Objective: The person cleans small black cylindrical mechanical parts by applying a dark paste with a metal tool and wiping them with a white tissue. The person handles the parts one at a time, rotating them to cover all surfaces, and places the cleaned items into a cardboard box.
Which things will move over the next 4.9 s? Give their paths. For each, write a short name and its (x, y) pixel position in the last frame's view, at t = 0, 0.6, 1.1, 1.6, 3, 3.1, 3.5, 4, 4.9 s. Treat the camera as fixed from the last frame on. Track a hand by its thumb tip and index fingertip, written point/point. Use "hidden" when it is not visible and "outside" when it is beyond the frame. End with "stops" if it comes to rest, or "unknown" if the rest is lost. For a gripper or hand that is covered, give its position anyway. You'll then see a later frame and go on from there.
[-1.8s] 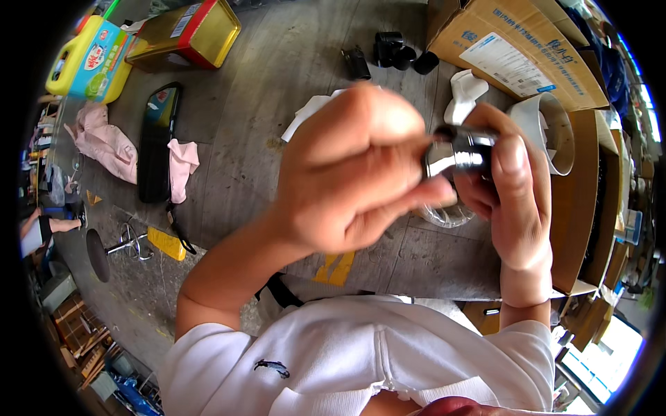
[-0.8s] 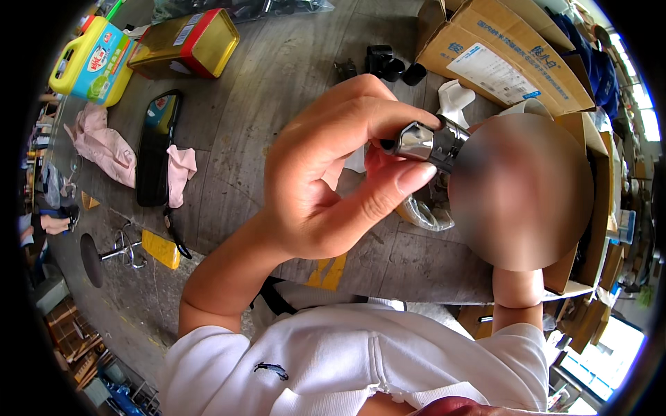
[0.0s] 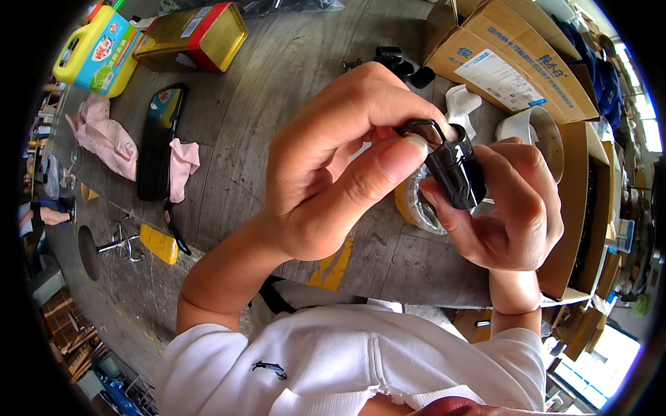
black cylindrical part with metal end: (453, 164) (449, 155) (440, 142) (289, 106) (302, 182) (301, 183) (294, 187) (285, 185) (292, 177)
white wiping tissue: (360, 152) (360, 152) (360, 152) (360, 152) (300, 181) (299, 172) (307, 188) (323, 165) (280, 185)
left hand: (422, 160)/(431, 122) (419, 153)/(424, 114) (446, 194)/(438, 63) (309, 137)/(287, 48) (307, 194)/(312, 126) (308, 183)/(316, 128) (301, 221)/(300, 130) (295, 238)/(289, 120) (297, 205)/(302, 126)
right hand: (431, 190)/(474, 146) (424, 187)/(473, 151) (441, 152)/(474, 141) (328, 173)/(341, 132) (302, 185)/(341, 172) (302, 189)/(332, 179) (321, 173)/(339, 158) (334, 159)/(347, 155) (296, 178)/(331, 172)

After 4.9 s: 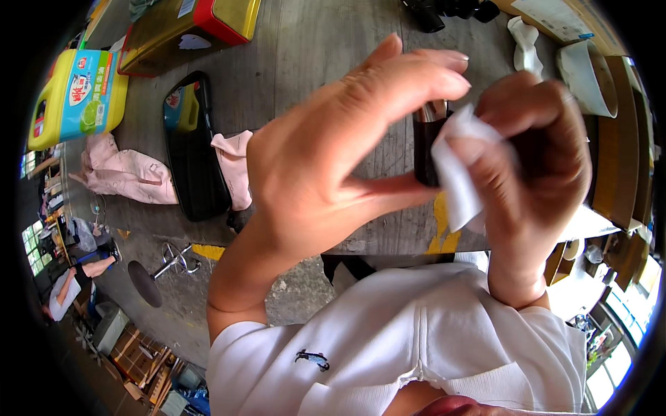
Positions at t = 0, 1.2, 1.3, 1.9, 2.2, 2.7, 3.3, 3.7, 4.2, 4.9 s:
black cylindrical part with metal end: (428, 146) hidden hidden hidden hidden hidden (367, 39) (436, 73) (423, 101) (394, 66)
white wiping tissue: (458, 166) (160, 104) (142, 94) (101, 14) (98, 20) (83, 55) (413, 35) (391, 75) (377, 99) (419, 87)
right hand: (452, 149)/(493, 137) (117, 22)/(140, 24) (103, 26)/(123, 24) unknown

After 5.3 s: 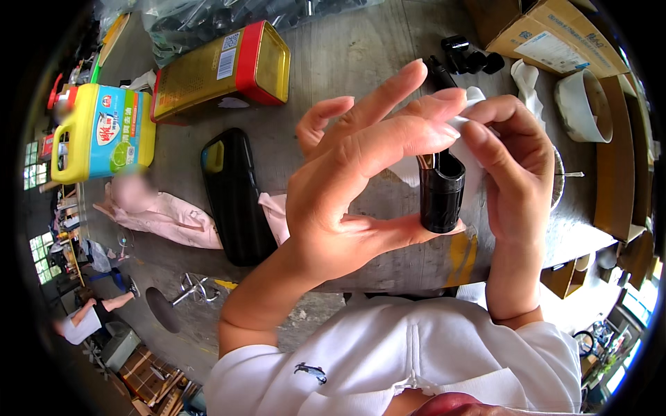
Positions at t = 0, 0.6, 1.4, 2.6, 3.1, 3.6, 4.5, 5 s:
black cylindrical part with metal end: (441, 189) (434, 228) (655, 219) (610, 176) hidden hidden hidden hidden
white wiping tissue: (468, 156) (411, 132) stops
left hand: (439, 223)/(433, 133) (439, 245)/(429, 183) (357, 125)/(356, 95) (346, 123)/(347, 96) (499, 77)/(474, 39) unknown
right hand: (469, 127)/(466, 115) (453, 206)/(441, 176) unknown

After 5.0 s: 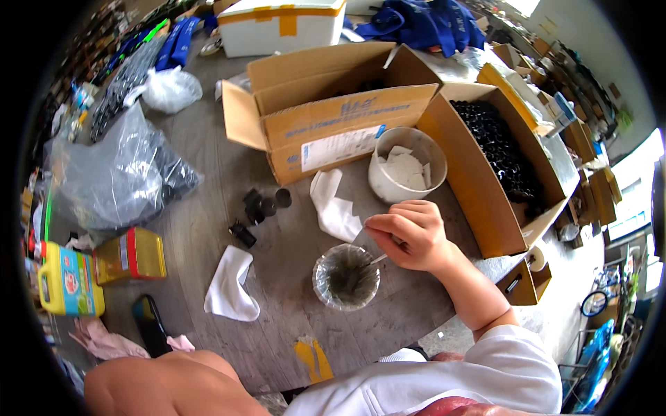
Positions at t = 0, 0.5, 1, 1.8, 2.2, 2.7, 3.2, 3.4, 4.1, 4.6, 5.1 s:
thin metal applicator tool: (374, 261) (374, 261) (374, 261) (374, 261) (374, 261) (378, 258) (370, 261) (367, 262) (377, 247) (370, 242) (385, 225)
black cylindrical part with metal end: (242, 234) (242, 234) (242, 234) (242, 234) (242, 234) (246, 234) (263, 231) (280, 239) (279, 230) (285, 226) (304, 235)
right hand: (376, 230)/(379, 228) (383, 221)/(387, 218) (382, 223)/(386, 219) (404, 194)/(407, 193) (398, 255)/(396, 218) (397, 252)/(397, 245) (400, 258)/(386, 250) (399, 257)/(386, 249) (387, 243)/(391, 239) (384, 232)/(386, 234) (398, 229)/(400, 220)

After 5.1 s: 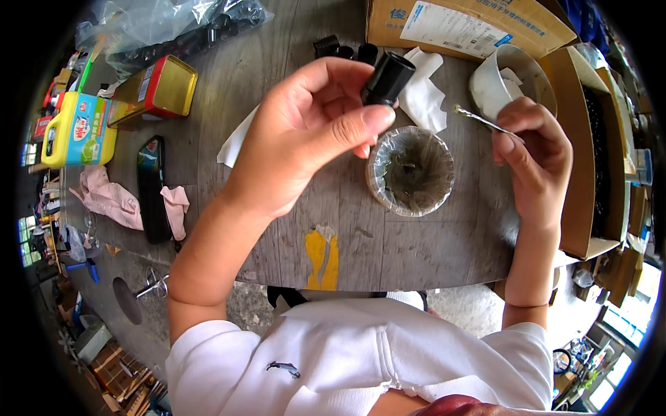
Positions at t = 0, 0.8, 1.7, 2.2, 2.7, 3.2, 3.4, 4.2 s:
thin metal applicator tool: (489, 124) (472, 144) (466, 141) (475, 145) (490, 146) (470, 151) (458, 149) (469, 163)
black cylindrical part with metal end: (386, 82) (424, 126) (430, 135) (431, 142) (393, 103) (414, 124) (419, 131) (391, 110)
left hand: (384, 113)/(383, 76) (423, 170)/(407, 125) (409, 136)/(429, 144) (389, 130)/(444, 163) (386, 137)/(373, 94) (368, 143)/(395, 131) (371, 149)/(400, 137) (366, 130)/(364, 86)
right hand: (498, 140)/(503, 131) (492, 166)/(506, 151) (487, 163)/(504, 150) (491, 156)/(498, 137) (501, 162)/(509, 147) (486, 171)/(493, 156) (479, 169)/(487, 157) (489, 176)/(497, 157)

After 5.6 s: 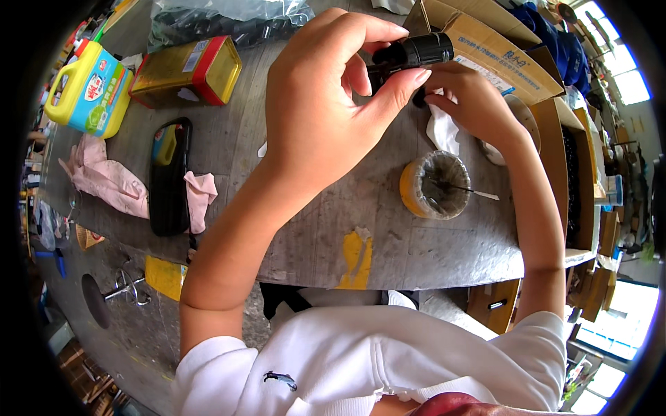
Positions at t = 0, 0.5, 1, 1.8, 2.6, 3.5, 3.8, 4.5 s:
black cylindrical part with metal end: (411, 55) (441, 92) (446, 117) (449, 134) (447, 134) (447, 136) (448, 135) (440, 118)
short black cylindrical sleeve: (420, 98) (517, 126) (519, 119) (505, 130) (497, 133) (494, 140) (489, 141) (489, 116)
left hand: (418, 75)/(410, 40) (417, 115)/(420, 64) (429, 143)/(428, 88) (431, 157)/(436, 107) (442, 157)/(438, 109) (454, 162)/(440, 116) (456, 158)/(443, 113) (433, 147)/(438, 89)
right hand: (433, 96)/(430, 87) (538, 137)/(526, 122) (528, 139)/(523, 85) (485, 161)/(510, 126) (475, 177)/(500, 116) (494, 157)/(503, 134) (475, 169)/(498, 124) (482, 204)/(498, 104)

